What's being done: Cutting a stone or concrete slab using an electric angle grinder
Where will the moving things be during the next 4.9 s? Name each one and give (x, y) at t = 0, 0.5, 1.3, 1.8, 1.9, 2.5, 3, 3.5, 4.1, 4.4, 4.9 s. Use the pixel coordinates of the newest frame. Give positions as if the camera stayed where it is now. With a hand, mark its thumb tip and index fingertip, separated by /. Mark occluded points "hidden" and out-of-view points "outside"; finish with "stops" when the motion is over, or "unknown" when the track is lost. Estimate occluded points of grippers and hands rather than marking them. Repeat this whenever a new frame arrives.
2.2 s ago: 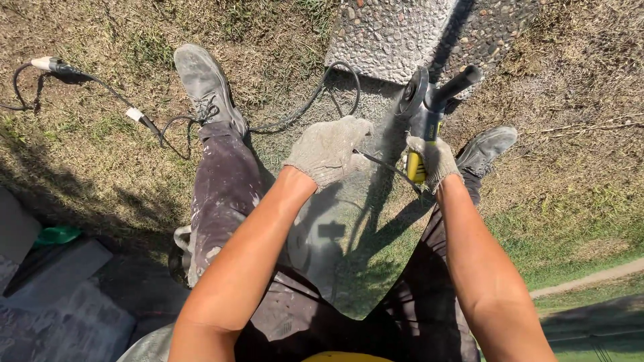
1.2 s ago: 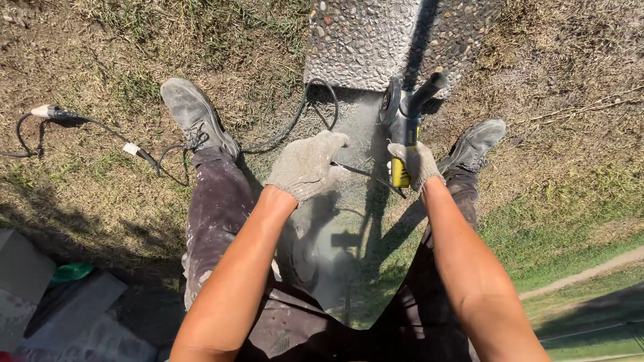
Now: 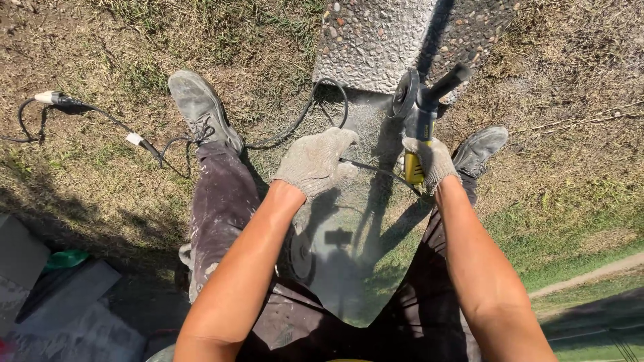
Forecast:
yellow and black angle grinder: (420, 123) (423, 119) (426, 113) (436, 99) (436, 96) (446, 78) (449, 71) (453, 62) (461, 50) (466, 40) (473, 26)
black power cord: (344, 160) (345, 159) (346, 157) (347, 155) (347, 155) (347, 150) (350, 148) (350, 146) (351, 142) (352, 140) (353, 137)
left hand: (353, 171)/(352, 140) (353, 170)/(353, 140) (354, 169)/(351, 140) (356, 171)/(355, 138) (356, 170)/(354, 136) (356, 165)/(356, 133) (358, 163)/(358, 130) (360, 160)/(360, 126) (362, 158)/(361, 124) stops
right hand: (405, 139)/(412, 141) (408, 135)/(412, 140) (412, 128)/(415, 134) (415, 116)/(421, 120) (413, 115)/(421, 120) (424, 96)/(432, 100) (424, 91)/(432, 95) (425, 87)/(434, 88) (436, 73)/(445, 77) (440, 66)/(449, 70) (446, 53)/(456, 54)

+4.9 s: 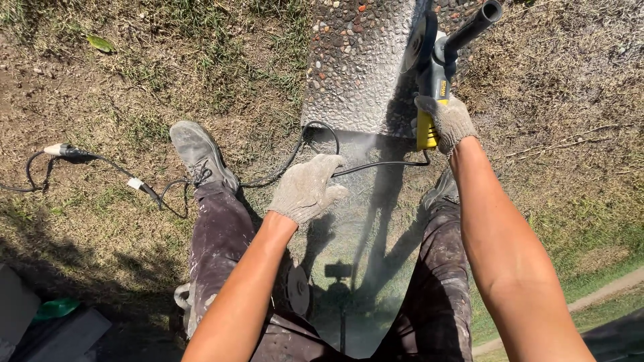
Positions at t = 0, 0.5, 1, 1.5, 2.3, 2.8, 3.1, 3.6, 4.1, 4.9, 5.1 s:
yellow and black angle grinder: (433, 77) (439, 64) (443, 53) (449, 43) (456, 31) (457, 26) (459, 20) (466, 17) stops
black power cord: (337, 175) (337, 172) (338, 169) (340, 167) (345, 163) (347, 162) stops
left hand: (347, 191)/(342, 160) (349, 188)/(344, 158) (349, 185)/(344, 156) (350, 185)/(346, 154) (354, 183)/(349, 153) (356, 182)/(352, 152) (359, 182)/(351, 151) stops
right hand: (413, 99)/(422, 100) (420, 88)/(430, 89) (421, 78)/(431, 78) (424, 67)/(436, 69) (433, 50)/(444, 55) (436, 47)/(447, 52) (435, 44)/(447, 48) (445, 41)/(454, 40) (445, 36)/(454, 37) (445, 28)/(451, 34) (446, 25)/(452, 31)

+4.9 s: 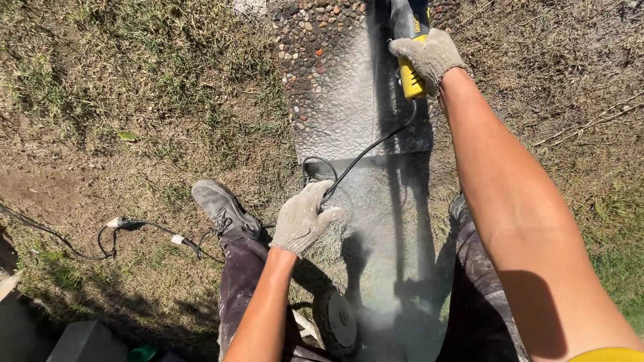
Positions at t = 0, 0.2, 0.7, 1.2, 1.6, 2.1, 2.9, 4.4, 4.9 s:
yellow and black angle grinder: (409, 32) (408, 30) (410, 37) (408, 63) (406, 74) (403, 64) (401, 55) (405, 41) (404, 79)
black power cord: (329, 192) (330, 191) (327, 195) (322, 204) (318, 208) (317, 206) (319, 203) (318, 199) (319, 208)
left hand: (342, 210)/(332, 183) (343, 210)/(332, 182) (341, 212)/(331, 185) (333, 216)/(325, 188) (328, 219)/(322, 192) (330, 218)/(323, 189) (333, 217)/(324, 189) (331, 213)/(322, 185) (332, 219)/(322, 189)
right hand: (393, 48)/(402, 52) (392, 45)/(404, 48) (394, 58)/(404, 60) (391, 88)/(403, 88) (386, 104)/(399, 104) (383, 95)/(398, 93) (383, 83)/(398, 83) (394, 68)/(404, 68) (394, 105)/(406, 105)

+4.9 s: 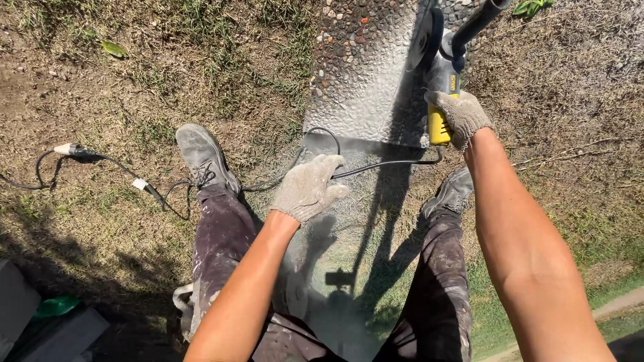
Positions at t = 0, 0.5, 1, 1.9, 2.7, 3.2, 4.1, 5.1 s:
yellow and black angle grinder: (442, 72) (431, 96) (419, 122) (409, 142) (406, 153) (404, 156) (397, 166) (404, 158)
black power cord: (336, 177) (335, 181) (333, 186) (332, 189) (333, 192) (333, 193) (332, 205) (337, 203)
left hand: (349, 190)/(342, 159) (348, 193)/(342, 163) (343, 195)/(340, 165) (345, 200)/(339, 170) (344, 203)/(339, 171) (345, 204)/(340, 174) (342, 216)/(341, 184) (353, 223)/(350, 182)
right hand: (425, 95)/(434, 98) (411, 116)/(420, 118) (403, 141)/(412, 142) (389, 160)/(396, 162) (393, 167)/(398, 172) (394, 169)/(398, 173) (378, 183)/(386, 185) (384, 174)/(389, 177)

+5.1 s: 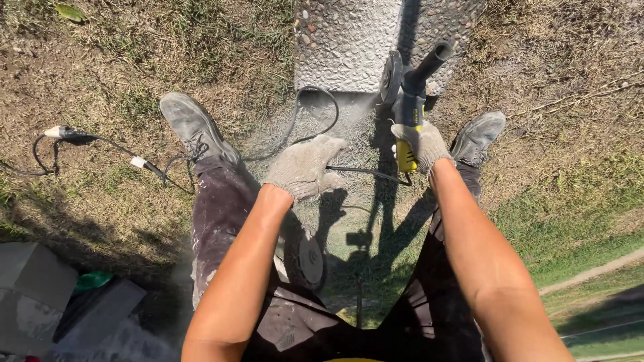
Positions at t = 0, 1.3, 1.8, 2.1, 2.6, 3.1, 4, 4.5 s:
yellow and black angle grinder: (409, 110) (398, 121) (397, 125) (395, 135) (388, 138) (388, 136) (399, 125) (408, 107)
black power cord: (331, 168) (330, 172) (334, 176) (340, 178) (336, 186) (341, 192) (327, 185) (332, 175)
left hand: (350, 188)/(346, 143) (343, 188)/(341, 144) (349, 192)/(346, 150) (349, 188)/(348, 150) (338, 200)/(344, 169) (337, 202)/(340, 182) (323, 186)/(322, 174) (335, 191)/(326, 168)
right hand: (386, 130)/(392, 133) (378, 139)/(389, 141) (372, 142)/(388, 143) (373, 152)/(387, 148) (381, 159)/(390, 151) (369, 149)/(385, 142) (382, 144)/(390, 142) (386, 129)/(395, 129)

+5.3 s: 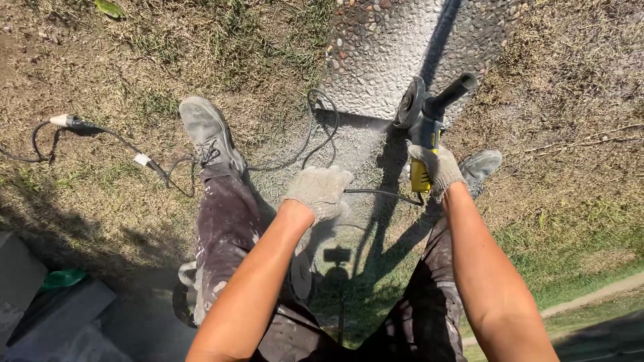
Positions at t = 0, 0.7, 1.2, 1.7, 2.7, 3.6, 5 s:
yellow and black angle grinder: (425, 132) (424, 129) (435, 114) (441, 104) (460, 68) (482, 31) outside
black power cord: (348, 191) (349, 191) (351, 186) (354, 183) (357, 160) (362, 152) (365, 147)
left hand: (344, 206)/(341, 183) (345, 208)/(344, 187) (348, 210)/(346, 185) (352, 208)/(347, 182) (368, 180)/(361, 149) (367, 175)/(362, 145) (367, 172)/(363, 142)
right hand: (407, 150)/(412, 155) (407, 146)/(411, 151) (418, 131)/(421, 135) (420, 121)/(427, 124) (438, 89)/(446, 92) (452, 57)/(463, 60) (478, 13)/(485, 16)

